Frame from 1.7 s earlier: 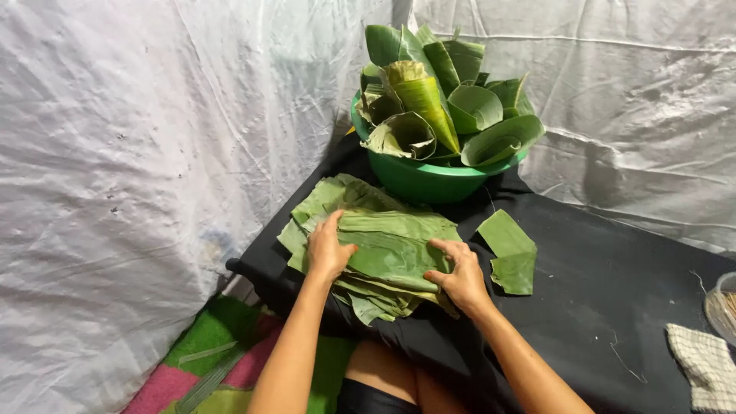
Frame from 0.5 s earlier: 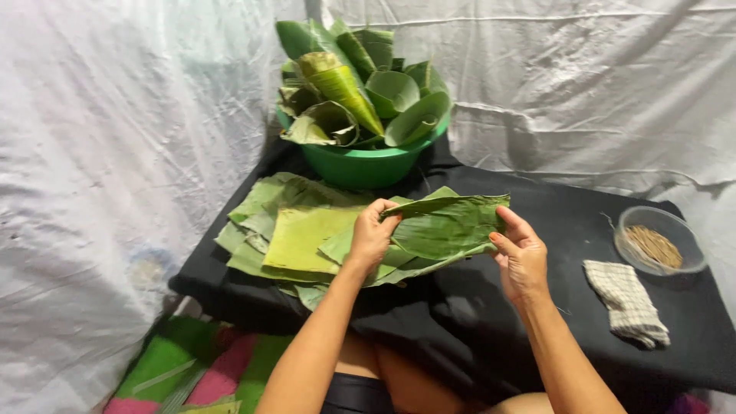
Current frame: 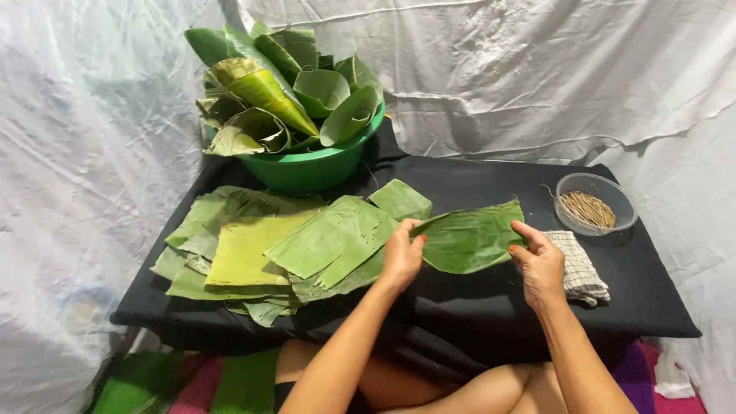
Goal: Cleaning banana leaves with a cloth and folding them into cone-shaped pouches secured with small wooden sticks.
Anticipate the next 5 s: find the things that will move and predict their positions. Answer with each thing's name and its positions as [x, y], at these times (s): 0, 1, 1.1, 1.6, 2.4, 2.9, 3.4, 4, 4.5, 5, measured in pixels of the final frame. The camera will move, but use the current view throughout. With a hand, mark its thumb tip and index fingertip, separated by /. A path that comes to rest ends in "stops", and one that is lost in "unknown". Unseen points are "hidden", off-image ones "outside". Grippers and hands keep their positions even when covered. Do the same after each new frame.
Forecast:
dark green glossy banana leaf piece: [469, 238] [473, 255] [481, 255] [484, 248] [499, 244] [478, 253] stops
pale green rectangular banana leaf piece: [401, 201] [401, 201] [401, 201] [401, 201] [410, 208] [470, 230] [479, 229] [471, 224] [464, 242] [467, 243]
left hand: [426, 241]/[429, 231] [422, 246]/[424, 233] [428, 244]/[428, 228] [423, 245]/[434, 232] [445, 219]/[450, 210] [438, 238]/[438, 219] [433, 244]/[432, 233] [426, 233]/[412, 196] [422, 248]/[428, 215] [421, 220]/[426, 222]
right hand: [511, 253]/[519, 225] [504, 268]/[513, 242] [515, 269]/[523, 243] [516, 269]/[522, 243] [464, 274]/[471, 234] [512, 231]/[512, 232] [517, 240]/[515, 247] [514, 234]/[514, 236] [504, 235]/[502, 223] [517, 215]/[513, 231]

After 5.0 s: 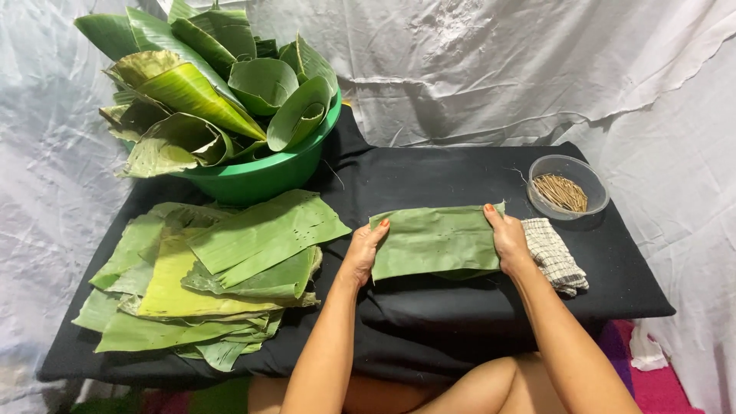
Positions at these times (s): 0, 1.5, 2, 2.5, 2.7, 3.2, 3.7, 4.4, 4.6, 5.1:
white checked cloth: [554, 255] [554, 255] [554, 255] [554, 255] [554, 255] [507, 208] [441, 228] [436, 229] [413, 235] [413, 230]
left hand: [385, 222]/[391, 224] [391, 231]/[377, 211] [409, 260]/[400, 248] [400, 252]/[401, 241] [400, 255]/[401, 249] [405, 255]/[399, 249] [394, 252]/[400, 242] [390, 249]/[394, 240] [390, 248]/[392, 241] [392, 247]/[389, 233]
right hand: [485, 206]/[482, 222] [444, 229]/[444, 223] [441, 247]/[444, 235] [434, 260]/[430, 239] [462, 251]/[451, 234] [522, 232]/[500, 213] [444, 250]/[436, 232] [442, 248]/[430, 234] [426, 257]/[409, 242] [421, 252]/[407, 238]

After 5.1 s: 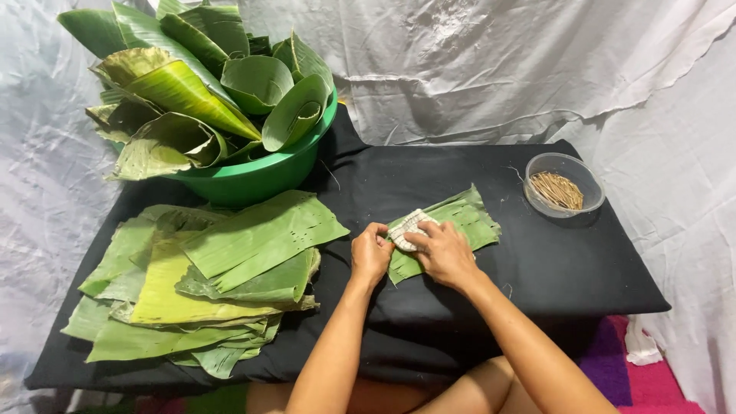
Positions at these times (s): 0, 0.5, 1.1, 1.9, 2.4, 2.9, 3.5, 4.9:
dark green glossy banana leaf piece: hidden hidden hidden hidden [455, 238] [443, 254] [440, 259] [466, 241]
pale green rectangular banana leaf piece: [443, 232] [433, 234] [432, 233] [438, 233] [408, 230] stops
white checked cloth: [412, 230] [433, 220] [420, 212] [422, 225] [501, 178] [458, 223] [448, 228] [449, 250]
left hand: [390, 247]/[387, 233] [389, 249]/[388, 239] [389, 247]/[390, 247] [389, 247]/[387, 246] [435, 279]/[441, 275] [423, 290]/[432, 282] [421, 291]/[430, 284] [454, 274]/[462, 253]
right hand: [420, 252]/[405, 238] [437, 242]/[426, 227] [422, 234]/[415, 219] [434, 247]/[413, 232] [504, 209]/[494, 184] [467, 243]/[452, 233] [457, 251]/[441, 238] [495, 251]/[488, 243]

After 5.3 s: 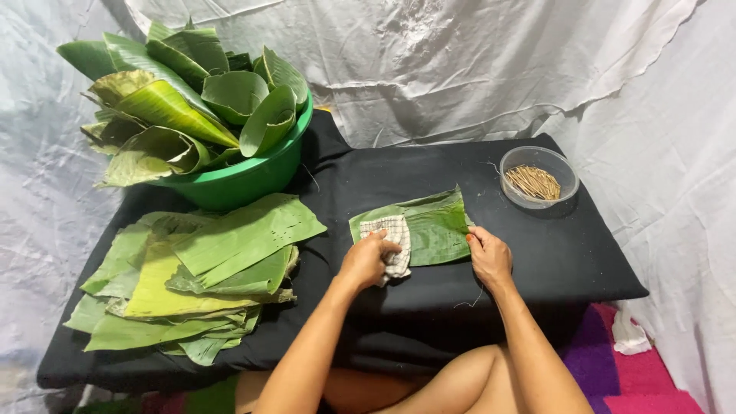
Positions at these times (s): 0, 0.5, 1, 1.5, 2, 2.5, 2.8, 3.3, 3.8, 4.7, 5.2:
dark green glossy banana leaf piece: [431, 236] [447, 231] [453, 234] [439, 234] [459, 230] [466, 237] [476, 234] [459, 243] [471, 245] stops
pale green rectangular banana leaf piece: [397, 214] [397, 214] [397, 214] [397, 214] [397, 214] [397, 214] [397, 214] [397, 214] [371, 220] [439, 230] [439, 231]
white checked cloth: [388, 243] [415, 236] [430, 218] [369, 225] [406, 229] [395, 222] [427, 235] [401, 255] [397, 250] [364, 222] [457, 223]
left hand: [377, 261]/[403, 251] [408, 261]/[428, 245] [424, 237]/[442, 227] [365, 248]/[380, 233] [405, 253]/[418, 244] [386, 244]/[405, 227] [424, 258]/[433, 253] [386, 266]/[407, 265] [381, 260]/[400, 262] [356, 233]/[354, 218] [451, 244]/[461, 243]
right hand: [469, 237]/[464, 231] [469, 238]/[465, 233] [472, 239]/[467, 232] [473, 240]/[468, 235] [482, 238]/[475, 230] [514, 235]/[508, 220] [509, 239]/[507, 220] [508, 238]/[495, 226] [424, 204]/[422, 180] [486, 254]/[476, 248] [488, 254]/[480, 247]

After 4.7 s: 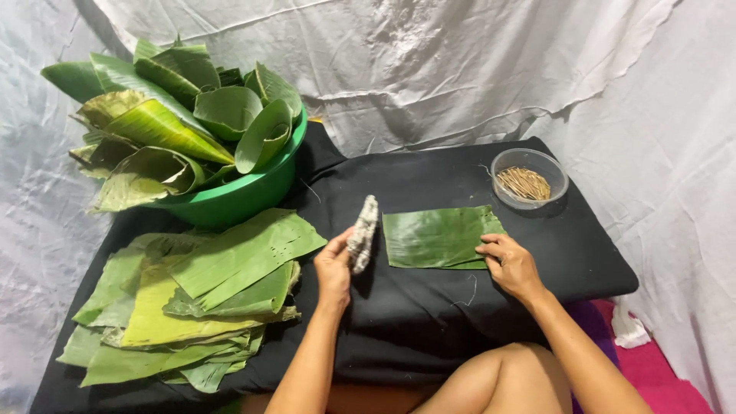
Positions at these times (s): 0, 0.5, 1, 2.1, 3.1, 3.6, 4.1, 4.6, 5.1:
dark green glossy banana leaf piece: [469, 265] [469, 265] [469, 265] [469, 265] [469, 265] [469, 265] [458, 241] [475, 193] [474, 220]
pale green rectangular banana leaf piece: [439, 237] [444, 237] [459, 236] [459, 237] [430, 243] [400, 227] [385, 226] [413, 267] [411, 264]
white checked cloth: [363, 232] [467, 228] [401, 228] [436, 243] [438, 233] [535, 235] stops
left hand: [356, 244]/[354, 229] [451, 249]/[461, 248] [386, 251]/[399, 242] [422, 242]/[429, 227] [377, 251]/[380, 247] [349, 233]/[350, 227] [348, 247]/[339, 222] [365, 252]/[380, 250] [367, 258]/[375, 236]
right hand: [486, 257]/[476, 252] [488, 257]/[479, 250] [486, 258]/[479, 251] [483, 256]/[477, 250] [455, 259]/[434, 241] [542, 256]/[532, 234] [504, 230]/[510, 220] [545, 192]/[540, 185] [547, 188]/[527, 191]

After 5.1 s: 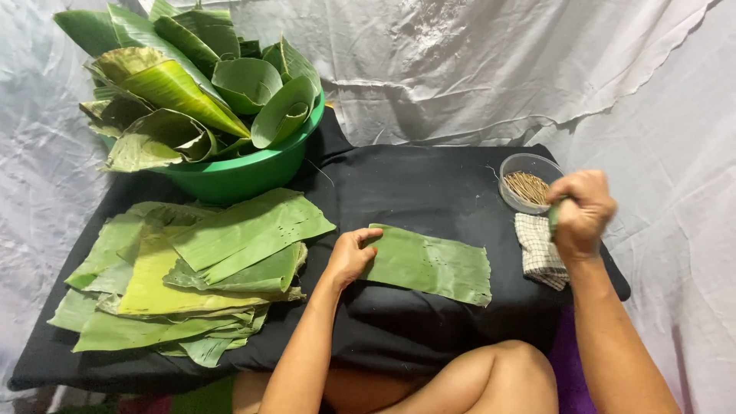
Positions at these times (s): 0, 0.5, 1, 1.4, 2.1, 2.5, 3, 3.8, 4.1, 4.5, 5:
dark green glossy banana leaf piece: [555, 216] [430, 220] [421, 238] [433, 245] [449, 227] [446, 238] [438, 243] [423, 255] [427, 256] [430, 265] [434, 264]
pale green rectangular banana leaf piece: [425, 263] [408, 253] [402, 260] [401, 258] [402, 239] [401, 233] [404, 269] [402, 297] [399, 298] [397, 294] [406, 279]
left hand: [375, 254]/[384, 233] [371, 250]/[380, 227] [371, 249]/[377, 225] [379, 251]/[371, 218] [366, 234]/[363, 226] [385, 253]/[385, 233] [395, 249]/[395, 255] [404, 267]/[394, 255] [401, 259]/[397, 257] [407, 259]/[399, 255] [410, 263]/[408, 249]
right hand: [564, 201]/[546, 202] [432, 267]/[417, 254] [454, 257]/[449, 273] [468, 275]/[456, 267] [466, 208]/[460, 201] [470, 233]/[472, 228] [459, 237]/[460, 233] [443, 243]/[447, 238] [452, 243]/[452, 239] [456, 253]/[455, 251] [455, 249]/[459, 251]

